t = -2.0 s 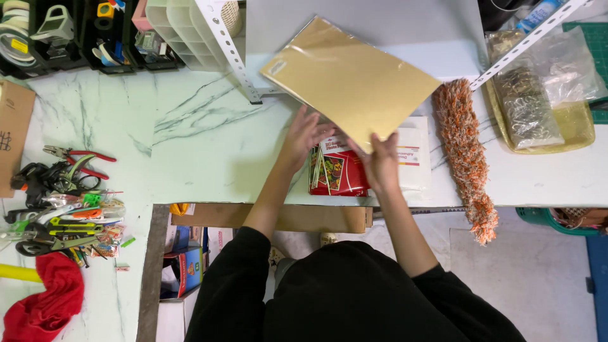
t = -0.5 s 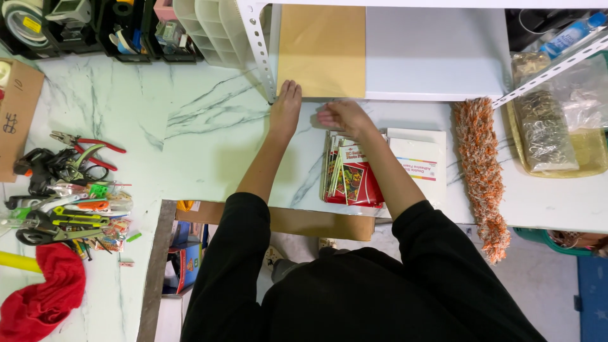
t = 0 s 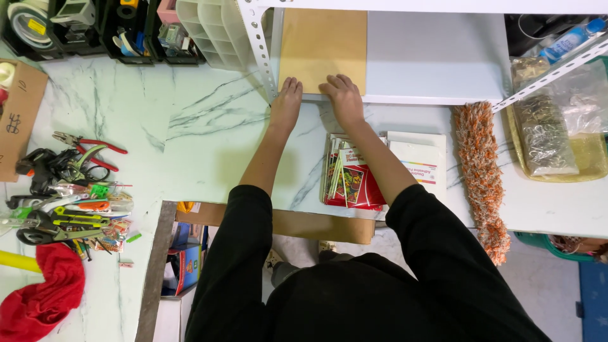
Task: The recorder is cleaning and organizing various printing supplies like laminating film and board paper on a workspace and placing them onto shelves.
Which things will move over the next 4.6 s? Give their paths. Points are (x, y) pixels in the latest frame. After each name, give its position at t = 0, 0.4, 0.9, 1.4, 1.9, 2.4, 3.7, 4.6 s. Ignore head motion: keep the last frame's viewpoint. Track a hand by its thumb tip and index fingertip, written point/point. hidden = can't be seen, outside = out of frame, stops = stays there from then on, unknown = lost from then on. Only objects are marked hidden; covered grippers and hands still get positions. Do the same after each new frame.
tan board paper pack: (323, 49) (322, 51) (324, 49) (300, 78) stops
pink board paper pack: hidden hidden hidden outside outside outside (125, 331) (320, 205)
left hand: (293, 94)/(297, 82) (291, 97)/(295, 85) (291, 115)/(293, 103) (194, 252)/(184, 238) outside outside outside (250, 271)/(257, 256)
right hand: (327, 92)/(322, 85) (328, 95)/(325, 91) (327, 109)/(318, 92) (209, 241)/(192, 225) outside outside outside (358, 234)/(361, 214)

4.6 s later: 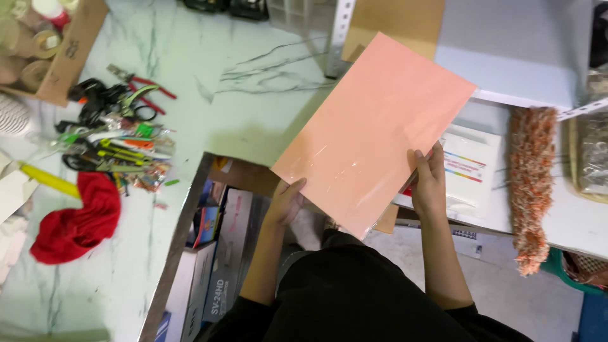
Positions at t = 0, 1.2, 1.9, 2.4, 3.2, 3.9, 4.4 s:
pink board paper pack: (374, 135) outside outside outside outside (393, 11) (393, 11)
left hand: (302, 180)/(309, 169) (365, 19)/(356, 6) (381, 29)/(393, 10) (386, 26)/(393, 16) (378, 24)/(384, 18) (351, 86)/(354, 81) (241, 189)/(237, 181)
right hand: (419, 152)/(425, 135) (453, 13)/outside (456, 10)/outside (452, 16)/outside (439, 29)/(437, 23) (382, 87)/(380, 75) (258, 181)/(243, 167)

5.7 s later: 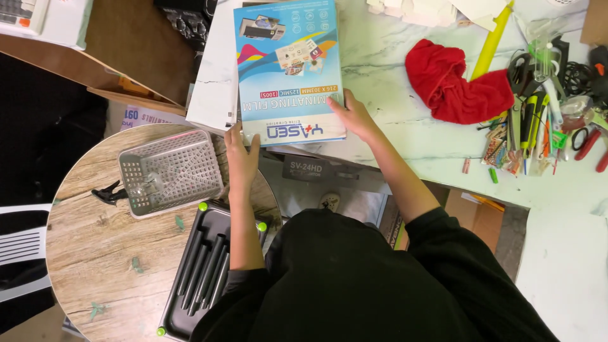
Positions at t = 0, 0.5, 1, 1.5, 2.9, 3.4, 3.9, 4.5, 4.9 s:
blue Yasen laminating film box: (289, 72) (295, 75) (363, 105) (412, 118) (428, 14) (409, 33) (498, 144) outside outside
left hand: (256, 136)/(241, 122) (263, 153)/(242, 124) (309, 165)/(291, 133) (353, 144)/(342, 110) outside (371, 19)/(373, 3) (479, 109)/(483, 97) outside outside
right hand: (329, 100)/(338, 89) (336, 107)/(341, 108) (413, 132)/(401, 126) (467, 162)/(450, 154) (450, 65)/(476, 48) (446, 90)/(458, 77) (511, 215)/(528, 210) outside outside

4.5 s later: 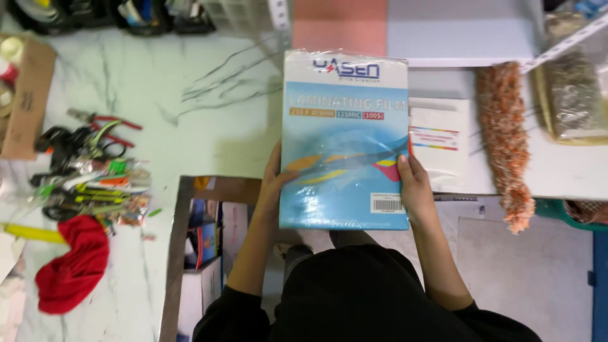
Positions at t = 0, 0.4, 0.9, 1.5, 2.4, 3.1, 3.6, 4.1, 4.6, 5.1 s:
blue Yasen laminating film box: (346, 141) (420, 61) (440, 7) (432, 7) (433, 3) outside (423, 12) (423, 12) hidden hidden
left hand: (297, 175)/(286, 138) (383, 74)/(381, 47) (416, 13)/outside (415, 38)/(416, 7) (405, 41)/(414, 4) (396, 38)/(404, 5) (363, 83)/(367, 64) (234, 195)/(220, 180) outside outside
right hand: (402, 157)/(389, 160) (490, 80)/(492, 63) (515, 1)/outside outside (427, 48)/(438, 2) (429, 33)/outside (374, 82)/(375, 48) (255, 186)/(236, 165) outside outside

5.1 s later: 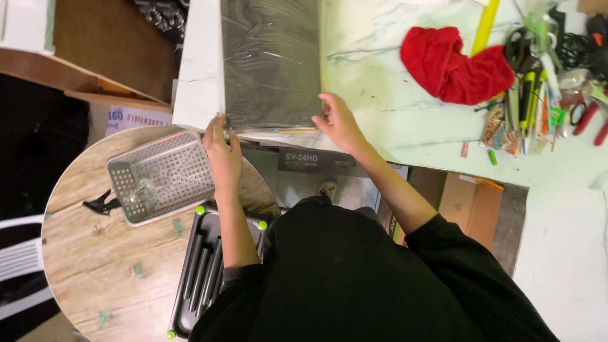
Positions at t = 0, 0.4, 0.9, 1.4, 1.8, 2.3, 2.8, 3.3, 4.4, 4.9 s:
black sheet pack in clear plastic: (272, 59) (276, 61) (283, 64) (349, 100) (408, 93) (402, 96) (404, 74) stops
left hand: (232, 134)/(222, 116) (241, 136)/(234, 131) (252, 135)/(244, 134) (313, 138)/(325, 129) (361, 96)/(366, 77) (356, 70)/(356, 49) (367, 12)/(376, 16) (369, 6)/outside outside outside
right hand: (312, 121)/(317, 96) (314, 115)/(323, 113) (334, 107)/(330, 107) (420, 127)/(410, 125) (510, 130)/(496, 111) (496, 106)/(515, 81) (547, 44)/(542, 38) (553, 39)/(544, 34) (558, 44)/(546, 40) (554, 42)/(538, 39)

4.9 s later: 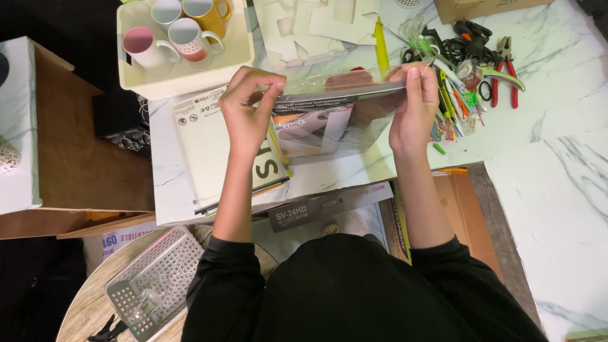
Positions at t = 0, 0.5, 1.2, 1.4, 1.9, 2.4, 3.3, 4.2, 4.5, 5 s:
left hand: (282, 81)/(282, 79) (269, 64)/(267, 55) (268, 87)/(272, 89) (267, 86)/(267, 91) (264, 84)/(242, 72) (271, 86)/(287, 87) (264, 99)/(253, 92) (269, 96)/(269, 98) (266, 101)/(267, 104) (283, 96)/(285, 93)
right hand: (417, 71)/(406, 72) (421, 66)/(411, 64) (399, 75)/(409, 59) (403, 67)/(413, 57) (394, 64)/(421, 46) (400, 75)/(381, 76) (400, 70)/(397, 69) (399, 74)/(410, 71) (382, 96)/(388, 72) (400, 160)/(396, 149)

